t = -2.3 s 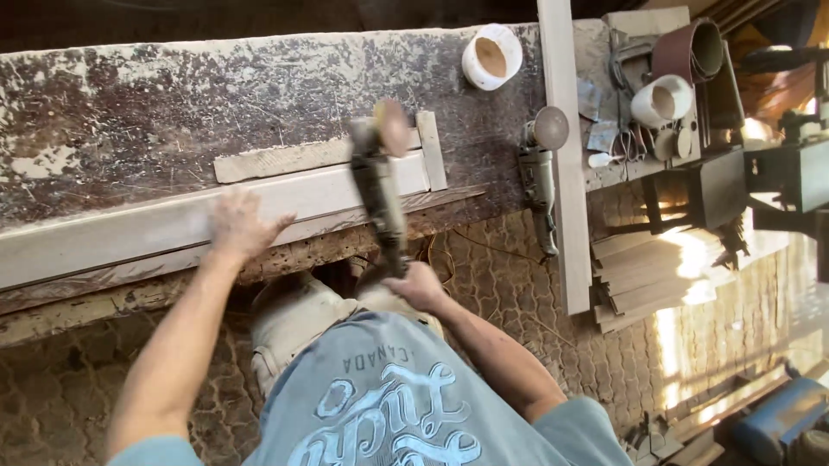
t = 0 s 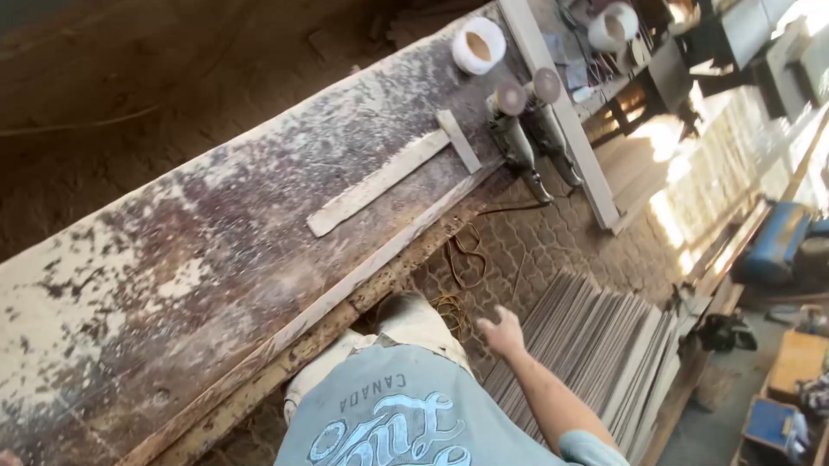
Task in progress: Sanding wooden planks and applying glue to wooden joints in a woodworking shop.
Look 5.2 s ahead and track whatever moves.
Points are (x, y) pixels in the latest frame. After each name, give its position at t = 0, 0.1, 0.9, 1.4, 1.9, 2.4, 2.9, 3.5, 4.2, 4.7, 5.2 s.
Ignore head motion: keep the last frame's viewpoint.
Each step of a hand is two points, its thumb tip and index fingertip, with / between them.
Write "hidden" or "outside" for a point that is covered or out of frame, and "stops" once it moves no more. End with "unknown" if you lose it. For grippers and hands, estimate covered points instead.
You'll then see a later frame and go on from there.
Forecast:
long pale wooden plank: (554, 104) (554, 104) (572, 61) (577, 55) (324, 300) (298, 279) (304, 272) (297, 286) stops
angle grinder with yellow-rimmed sanding disc: (516, 140) (516, 140) (516, 140) (516, 140) (516, 140) (516, 140) (516, 140) (516, 140) (477, 184) (477, 218) (471, 189)
right hand: (482, 324)/(499, 308) (512, 288)/(525, 279) (575, 135)/(585, 105) (589, 141)/(604, 103) (415, 252)/(397, 232) (375, 224)/(370, 205) (399, 216)/(380, 199) (484, 186)/(500, 160) (480, 197)/(469, 190) (460, 243)/(444, 241) (466, 203)/(460, 199)

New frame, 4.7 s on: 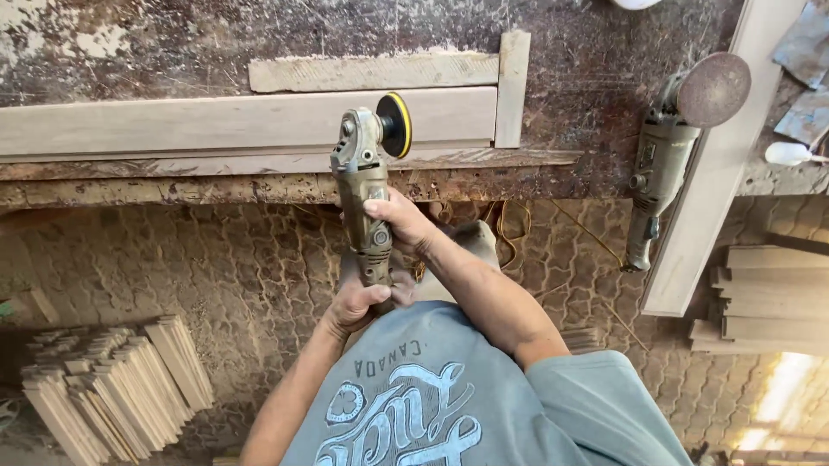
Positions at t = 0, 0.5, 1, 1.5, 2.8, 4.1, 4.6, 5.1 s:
angle grinder with yellow-rimmed sanding disc: (364, 194) (459, 159) (147, 158) outside outside (239, 204) (385, 173) outside
left hand: (396, 286)/(398, 290) (431, 225)/(420, 236) (171, 230)/(195, 244) outside/(26, 257) (48, 242)/(83, 257) (228, 266)/(237, 279) (341, 227)/(358, 228) (20, 250)/(74, 260)
right hand: (361, 211)/(357, 195) (444, 173)/(448, 164) (112, 186)/(129, 173) outside outside (214, 222)/(232, 202) (365, 171)/(358, 173) outside

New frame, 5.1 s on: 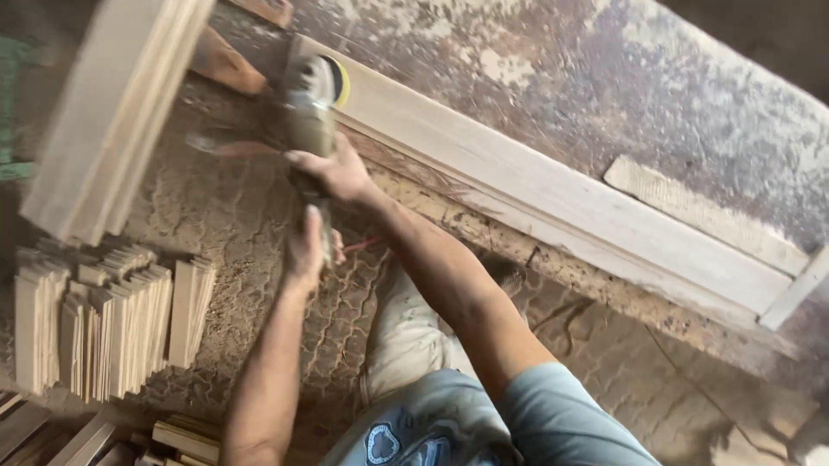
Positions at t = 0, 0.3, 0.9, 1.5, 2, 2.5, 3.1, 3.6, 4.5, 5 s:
long pale wooden plank: (538, 185) (538, 185) (538, 185) (538, 185) (552, 202) (477, 298) outside hidden hidden (108, 105)
angle grinder with yellow-rimmed sanding disc: (308, 132) (468, 207) outside outside outside outside outside stops
left hand: (313, 207)/(339, 234) (445, 272)/(444, 306) (739, 437)/(730, 418) (675, 301)/(670, 271) (630, 251)/(596, 227) (526, 331)/(509, 249) outside unknown
right hand: (284, 162)/(295, 145) (449, 231)/(457, 207) (817, 407)/(818, 377) (808, 355)/outside (807, 352)/outside (613, 263)/(606, 267) (511, 277)/(529, 261) (582, 413)/(583, 416) outside outside

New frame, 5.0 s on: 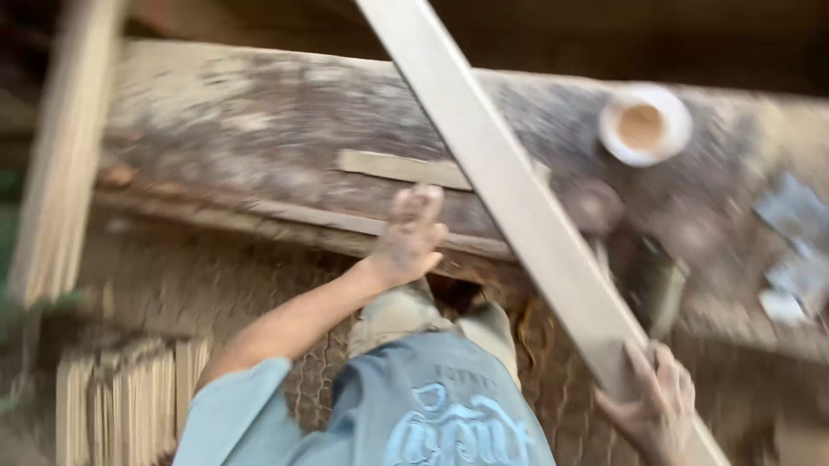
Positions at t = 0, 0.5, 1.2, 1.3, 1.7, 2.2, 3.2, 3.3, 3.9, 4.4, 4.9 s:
long pale wooden plank: (525, 220) (332, 209) (297, 192) (297, 190) (280, 171) (289, 210) (311, 234) (310, 213) (212, 125) (246, 182) (282, 170)
left hand: (436, 241)/(431, 240) (302, 211)/(313, 200) (298, 208)/(294, 202) (301, 208)/(297, 198) (307, 194)/(306, 169) (309, 223)/(318, 205) (324, 247)/(322, 240) (308, 229)/(304, 224) (96, 106)/(105, 90) (252, 191)/(261, 199) (299, 207)/(296, 212)
right hand: (600, 391)/(627, 343) (443, 279)/(434, 229) (422, 229)/(420, 192) (425, 230)/(424, 191) (381, 243)/(395, 212) (374, 279)/(397, 272) (388, 260)/(396, 258) (362, 259)/(378, 251) (310, 221)/(340, 185) (373, 249)/(399, 218) (386, 245)/(420, 215)

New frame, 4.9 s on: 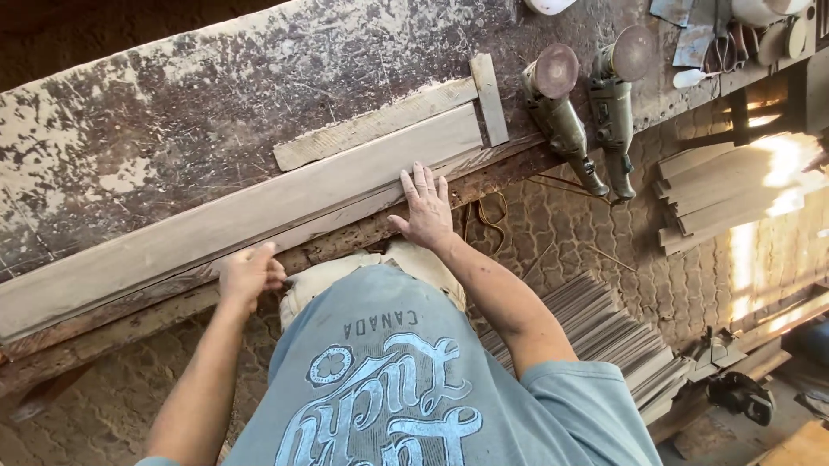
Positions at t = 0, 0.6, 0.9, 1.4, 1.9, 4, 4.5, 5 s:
long pale wooden plank: (240, 217) (244, 212) (284, 200) (321, 188) stops
small white glue bottle: (690, 79) (690, 79) (687, 75) (569, 144) (471, 153) (466, 149) (444, 151) (426, 143)
left hand: (269, 244)/(264, 252) (282, 204)/(234, 214) (430, 153)/(394, 134) (518, 165)/(493, 164) (480, 156)/(472, 167) (471, 154)/(467, 148) (450, 155)/(445, 156) (435, 149)/(426, 155)
right hand: (388, 222)/(403, 174) (654, 130)/(655, 127) (668, 79)/(694, 68) (562, 153)/(573, 126) (499, 169)/(493, 145) unknown

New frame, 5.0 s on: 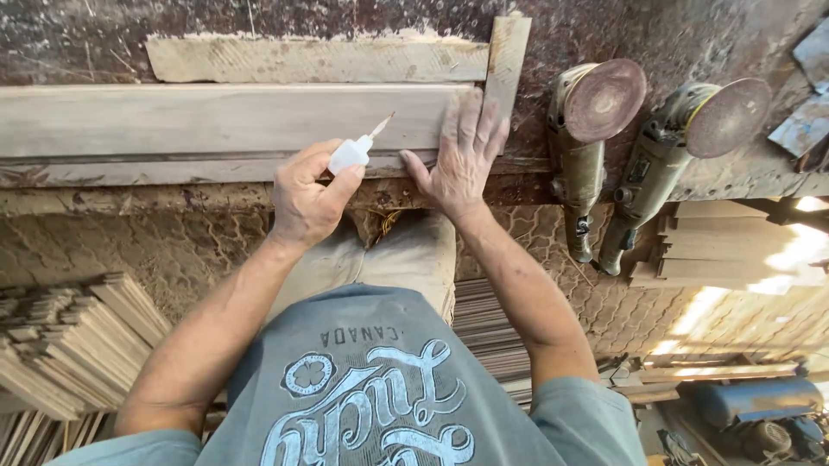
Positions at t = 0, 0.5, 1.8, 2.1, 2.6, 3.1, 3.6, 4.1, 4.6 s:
small white glue bottle: (351, 154) (390, 144) hidden hidden (431, 199) (440, 159) (448, 154) (458, 154) (458, 152)
left hand: (365, 167)/(354, 164) (405, 159)/(389, 165) (357, 428)/(315, 452) (272, 392)/(237, 424) (452, 212)/(433, 202) (454, 162)/(434, 182) (465, 159)/(443, 181) (471, 158)/(453, 181) (471, 155)/(452, 182)
right hand: (400, 155)/(450, 100) (408, 156)/(458, 97) (392, 420)/(373, 399) (441, 376)/(429, 357) (440, 178)/(446, 179) (442, 133)/(441, 136) (452, 131)/(451, 139) (460, 130)/(458, 137) (459, 129)/(458, 136)

